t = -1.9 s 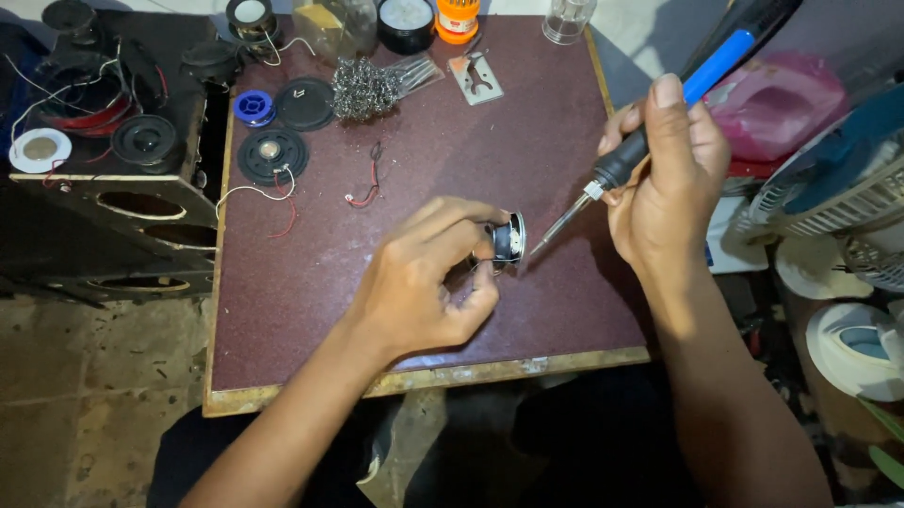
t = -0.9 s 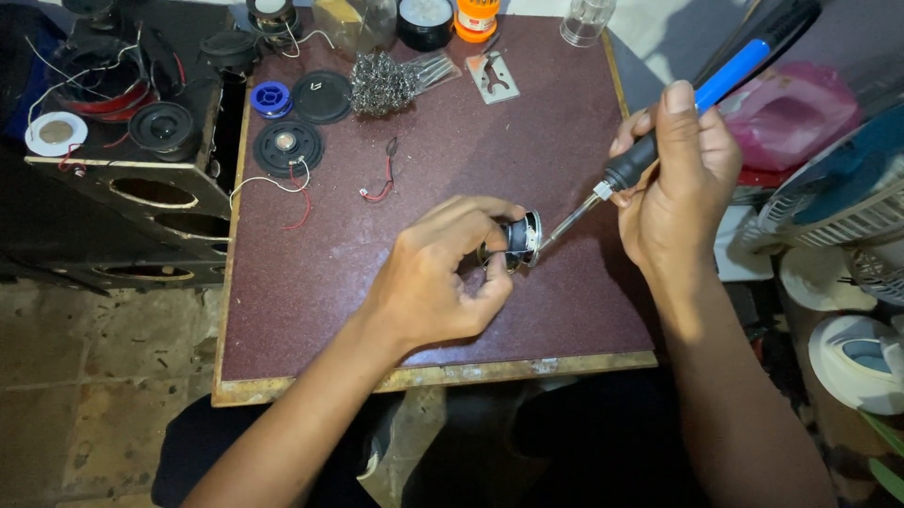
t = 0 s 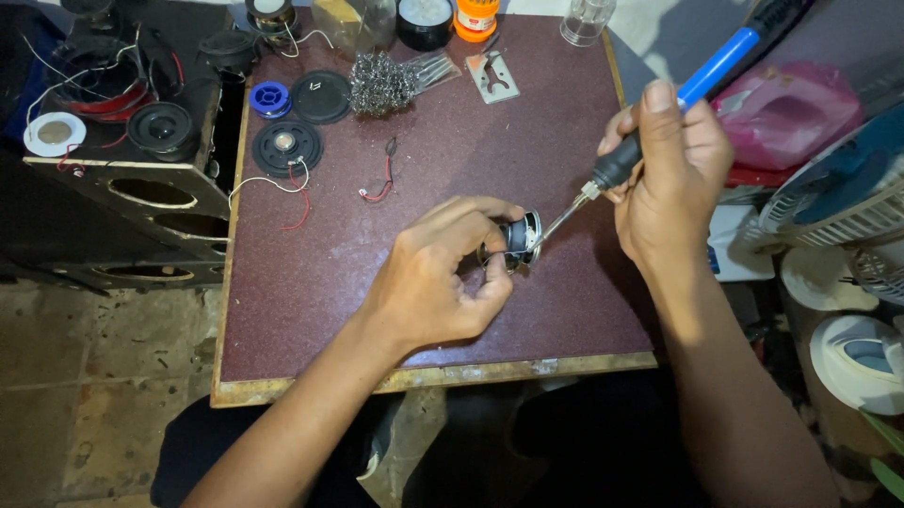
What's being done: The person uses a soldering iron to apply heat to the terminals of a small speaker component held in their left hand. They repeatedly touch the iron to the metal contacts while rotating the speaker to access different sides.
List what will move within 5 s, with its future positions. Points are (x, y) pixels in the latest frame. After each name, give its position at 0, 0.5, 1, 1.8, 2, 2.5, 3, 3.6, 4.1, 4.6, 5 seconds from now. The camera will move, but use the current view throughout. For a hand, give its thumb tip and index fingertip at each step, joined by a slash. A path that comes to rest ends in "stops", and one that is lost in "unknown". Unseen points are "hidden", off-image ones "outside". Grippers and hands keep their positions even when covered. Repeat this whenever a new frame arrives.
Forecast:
blue soldering iron with black grip: (631, 148) (607, 130) (594, 132) (591, 132) (591, 132) (613, 124) (598, 131) (589, 133) (590, 134) (589, 133) (628, 115)
right hand: (655, 90)/(639, 117) (622, 57)/(603, 102) (605, 60)/(590, 103) (597, 61)/(587, 104) (596, 59)/(586, 102) (630, 43)/(617, 82) (607, 56)/(593, 98) (594, 60)/(586, 101) (593, 61)/(585, 102) (592, 60)/(584, 101) (664, 29)/(628, 85)

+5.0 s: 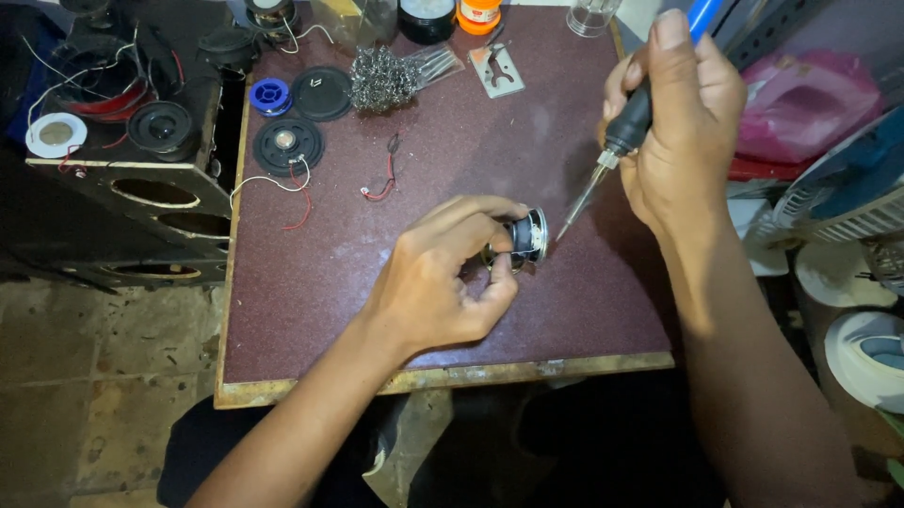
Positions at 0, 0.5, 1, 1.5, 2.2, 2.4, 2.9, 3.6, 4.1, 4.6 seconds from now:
blue soldering iron with black grip: (637, 109) (616, 123) (600, 129) (600, 130) (599, 131) (599, 130) (613, 124) (604, 129) stops
right hand: (675, 18)/(637, 77) (634, 37)/(621, 79) (606, 52)/(595, 96) (606, 50)/(595, 98) (606, 49)/(594, 98) (604, 50)/(593, 99) (628, 42)/(616, 88) (616, 45)/(604, 98) stops

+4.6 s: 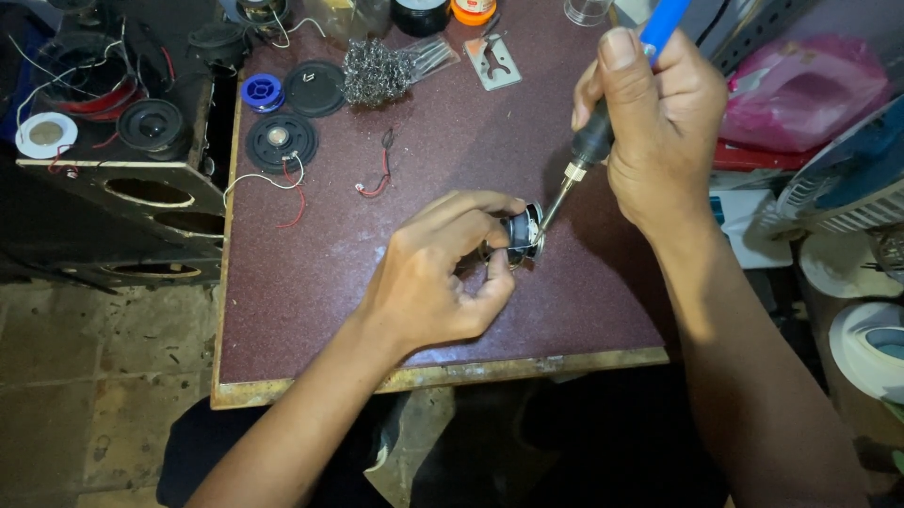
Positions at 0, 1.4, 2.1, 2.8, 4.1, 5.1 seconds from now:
right hand: (613, 35)/(601, 89) (611, 40)/(599, 85) (620, 35)/(608, 86) (638, 30)/(628, 77) (621, 38)/(607, 91) (618, 40)/(603, 93)

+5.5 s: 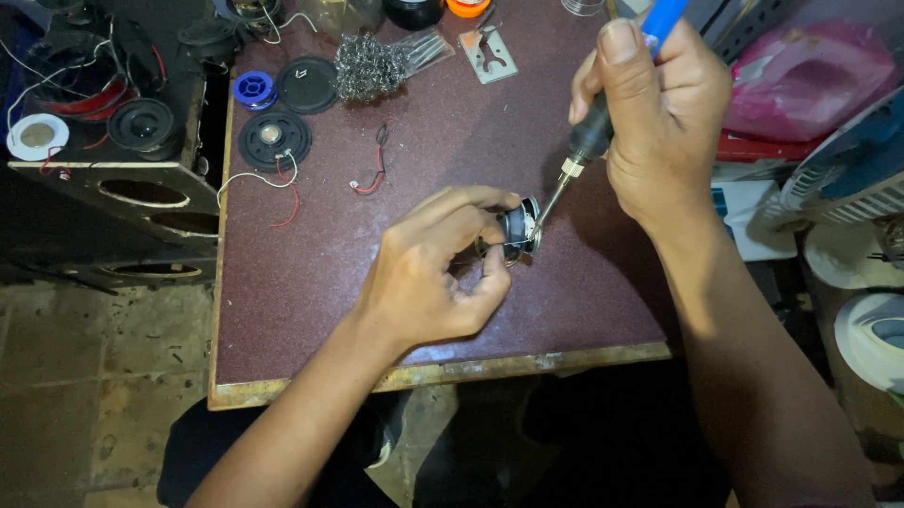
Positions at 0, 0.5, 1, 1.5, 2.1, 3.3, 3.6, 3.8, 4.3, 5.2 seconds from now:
blue soldering iron with black grip: (599, 119) (598, 120) (598, 120) (602, 118) (620, 111) (601, 121) stops
right hand: (614, 25)/(597, 81) (613, 28)/(595, 81) (613, 28)/(597, 78) (620, 26)/(606, 79) (648, 13)/(624, 65) (614, 33)/(601, 78) (615, 28)/(603, 76) (614, 31)/(602, 76) (615, 30)/(602, 75) (620, 28)/(610, 76)

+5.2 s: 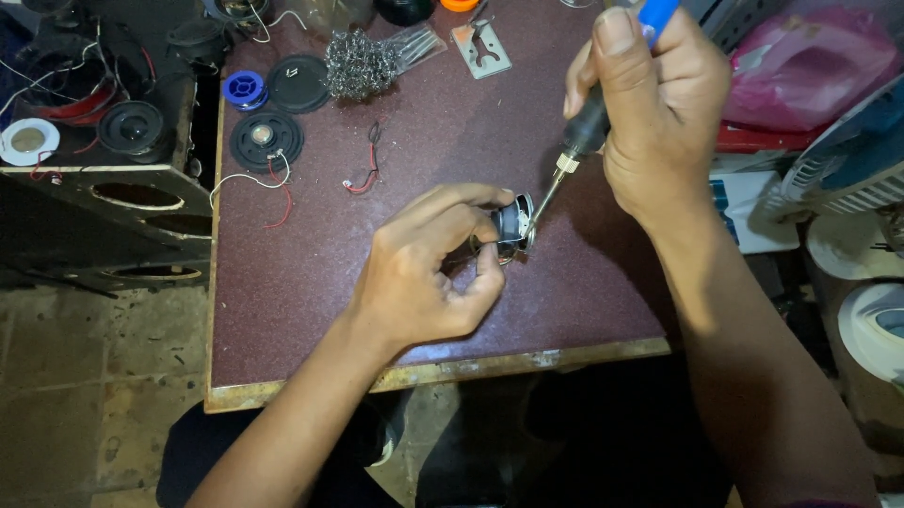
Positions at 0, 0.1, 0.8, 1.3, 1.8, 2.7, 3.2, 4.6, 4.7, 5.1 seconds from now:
blue soldering iron with black grip: (593, 114) (592, 114) (596, 113) (650, 104) (734, 78) (587, 127) (569, 138) (556, 133) (573, 121) (689, 107)
small metal-framed speaker: (514, 224) (514, 224) (514, 225) (515, 225) (512, 229) (509, 243) (505, 242) (508, 242) (505, 242) (510, 234)
left hand: (486, 251)/(490, 245) (486, 251)/(490, 245) (487, 250)/(491, 243) (491, 254)/(492, 249) (488, 256)/(492, 247) (495, 231)/(511, 216) (491, 220)/(507, 209) (494, 237)/(500, 230) (480, 230)/(485, 231) (484, 252)/(487, 248)
right hand: (609, 18)/(600, 68) (608, 20)/(601, 67) (612, 16)/(607, 69) (699, 9)/(677, 33) (839, 37)/(757, 49) (552, 181)/(577, 131) (523, 205)/(559, 145) (524, 190)/(543, 142) (544, 180)/(565, 116) (771, 98)/(694, 90)

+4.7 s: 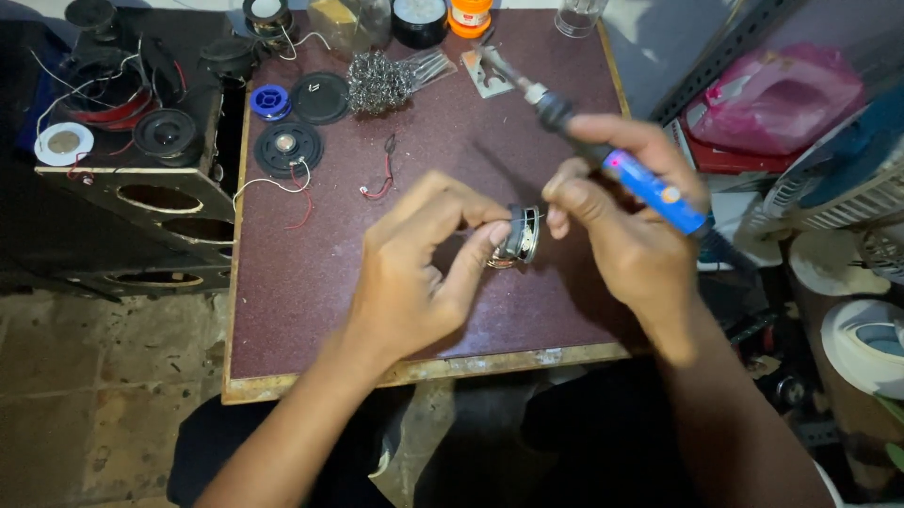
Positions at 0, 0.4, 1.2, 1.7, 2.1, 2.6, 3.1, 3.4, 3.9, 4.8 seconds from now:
blue soldering iron with black grip: (579, 133) (680, 123) (697, 140) (660, 151) (656, 154) (644, 157) (625, 146) (620, 147) stops
left hand: (499, 224)/(502, 227) (497, 249)/(500, 246) stops
right hand: (553, 185)/(572, 128) (749, 115)/(684, 109) (764, 94)/(693, 129) (712, 103)/(652, 138) (704, 108)/(650, 140) (688, 111)/(643, 137) (660, 94)/(629, 118) (649, 91)/(617, 116) (642, 93)/(607, 122) (640, 93)/(607, 123)

